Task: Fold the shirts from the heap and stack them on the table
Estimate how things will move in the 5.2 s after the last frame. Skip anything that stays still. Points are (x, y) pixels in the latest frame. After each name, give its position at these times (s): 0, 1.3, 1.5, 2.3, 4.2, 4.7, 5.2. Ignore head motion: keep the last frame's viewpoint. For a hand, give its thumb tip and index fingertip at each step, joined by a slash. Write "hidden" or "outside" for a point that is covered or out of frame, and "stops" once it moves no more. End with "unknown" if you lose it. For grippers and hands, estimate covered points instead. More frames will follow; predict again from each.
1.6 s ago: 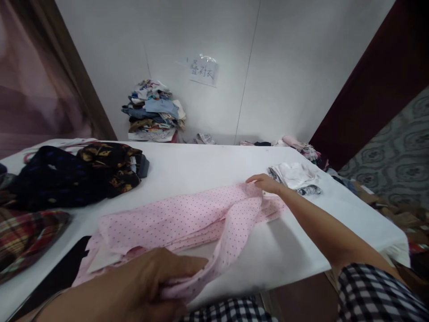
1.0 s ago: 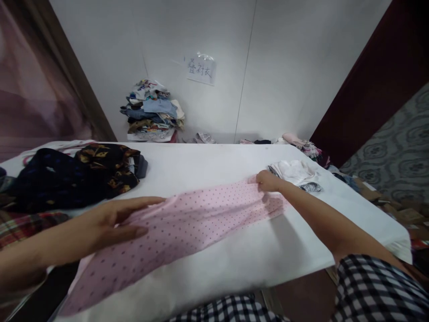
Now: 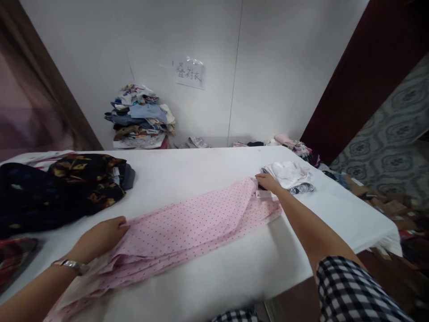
pink polka-dot shirt with white collar: (184, 228) (188, 226) (187, 227) (208, 226) (174, 235) (166, 239) (181, 235)
left hand: (125, 225)/(121, 234) (138, 223)/(135, 225) (136, 222)/(136, 219) (144, 266)/(149, 251) unknown
right hand: (258, 178)/(254, 176) (247, 187)/(244, 184) (251, 184)/(248, 183) (231, 234)/(221, 221) (240, 184)/(243, 178) (203, 218)/(206, 202) (179, 239)/(180, 222)

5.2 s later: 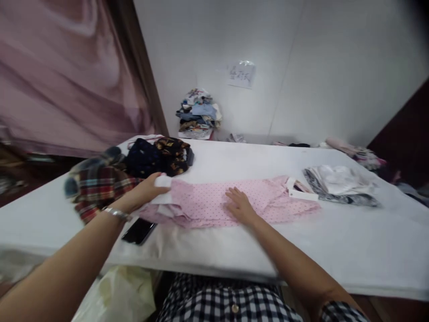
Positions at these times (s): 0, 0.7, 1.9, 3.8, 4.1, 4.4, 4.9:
pink polka-dot shirt with white collar: (225, 202) (258, 202) (257, 205) (252, 203) (246, 193) (247, 161) (236, 208)
left hand: (170, 186)/(163, 173) (207, 185)/(204, 180) (248, 176)/(240, 169) (257, 188)/(253, 181) (252, 168)/(248, 165) (229, 168)/(225, 167) (215, 214)/(219, 210)
right hand: (224, 203)/(223, 193) (238, 197)/(234, 187) (264, 180)/(263, 176) (266, 210)/(257, 214) (262, 193)/(261, 196) (264, 179)/(263, 171) (266, 214)/(264, 201)

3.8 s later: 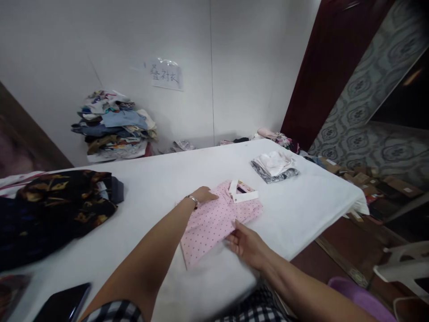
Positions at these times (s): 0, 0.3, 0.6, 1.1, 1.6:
pink polka-dot shirt with white collar: (218, 217) (208, 211) (198, 178) (202, 234) (201, 236)
left hand: (218, 197)/(212, 192) (207, 180)/(201, 178) (178, 194)/(172, 193) (177, 260)/(181, 249) (184, 256)/(180, 253)
right hand: (233, 220)/(226, 228) (225, 205)/(224, 207) (222, 190)/(219, 181) (234, 224)/(229, 209) (223, 222)/(220, 208)

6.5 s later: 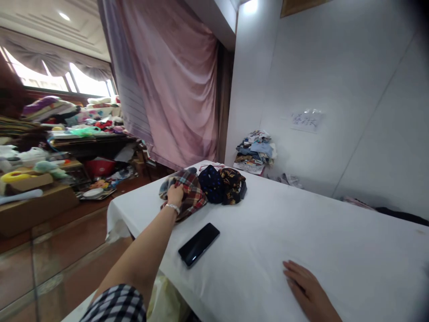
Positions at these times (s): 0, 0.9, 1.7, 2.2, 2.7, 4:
red and brown plaid shirt: (188, 192) (324, 249) (324, 246) (311, 170) (285, 258) (288, 256)
left hand: (185, 181)/(183, 182) (311, 243)/(310, 243) (278, 218)/(287, 227) unknown
right hand: (289, 282)/(281, 272) (356, 260)/(343, 250) (373, 265)/(358, 256) outside (367, 254)/(365, 243) (389, 255)/(391, 256)

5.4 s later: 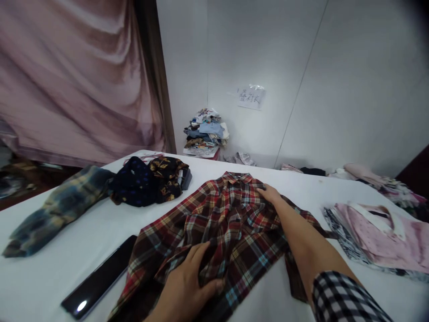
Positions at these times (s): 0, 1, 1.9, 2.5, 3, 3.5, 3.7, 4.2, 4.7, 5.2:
red and brown plaid shirt: (218, 237) (238, 218) (224, 238) (229, 248) (241, 248) (276, 241) (290, 245) (233, 230) (230, 221) (225, 225)
left hand: (216, 283)/(214, 247) (225, 242)/(223, 231) (219, 280)/(215, 295) (186, 232)/(185, 226) (201, 237)/(205, 232) (201, 238)/(198, 237) unknown
right hand: (259, 190)/(263, 188) (323, 232)/(324, 225) (281, 198)/(275, 195) (228, 182)/(225, 188) (202, 209)/(206, 206) (331, 210)/(325, 203) (354, 221)/(349, 213) (208, 215)/(202, 210) (294, 217)/(294, 212) (297, 257)/(297, 255)

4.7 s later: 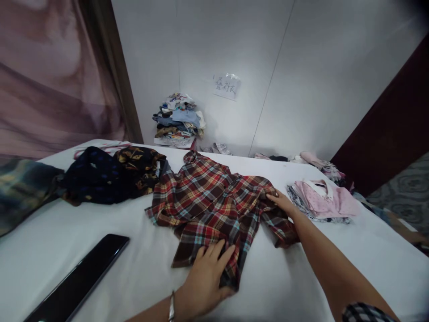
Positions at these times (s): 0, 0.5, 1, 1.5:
red and brown plaid shirt: (214, 206) (212, 208) (209, 212) (220, 199)
left hand: (230, 289)/(238, 254) (145, 240)/(148, 239) (142, 253)/(151, 237) (175, 237)/(189, 214)
right hand: (267, 195)/(267, 191) (270, 222)/(270, 221) (248, 186)/(254, 187) (274, 183)/(275, 181)

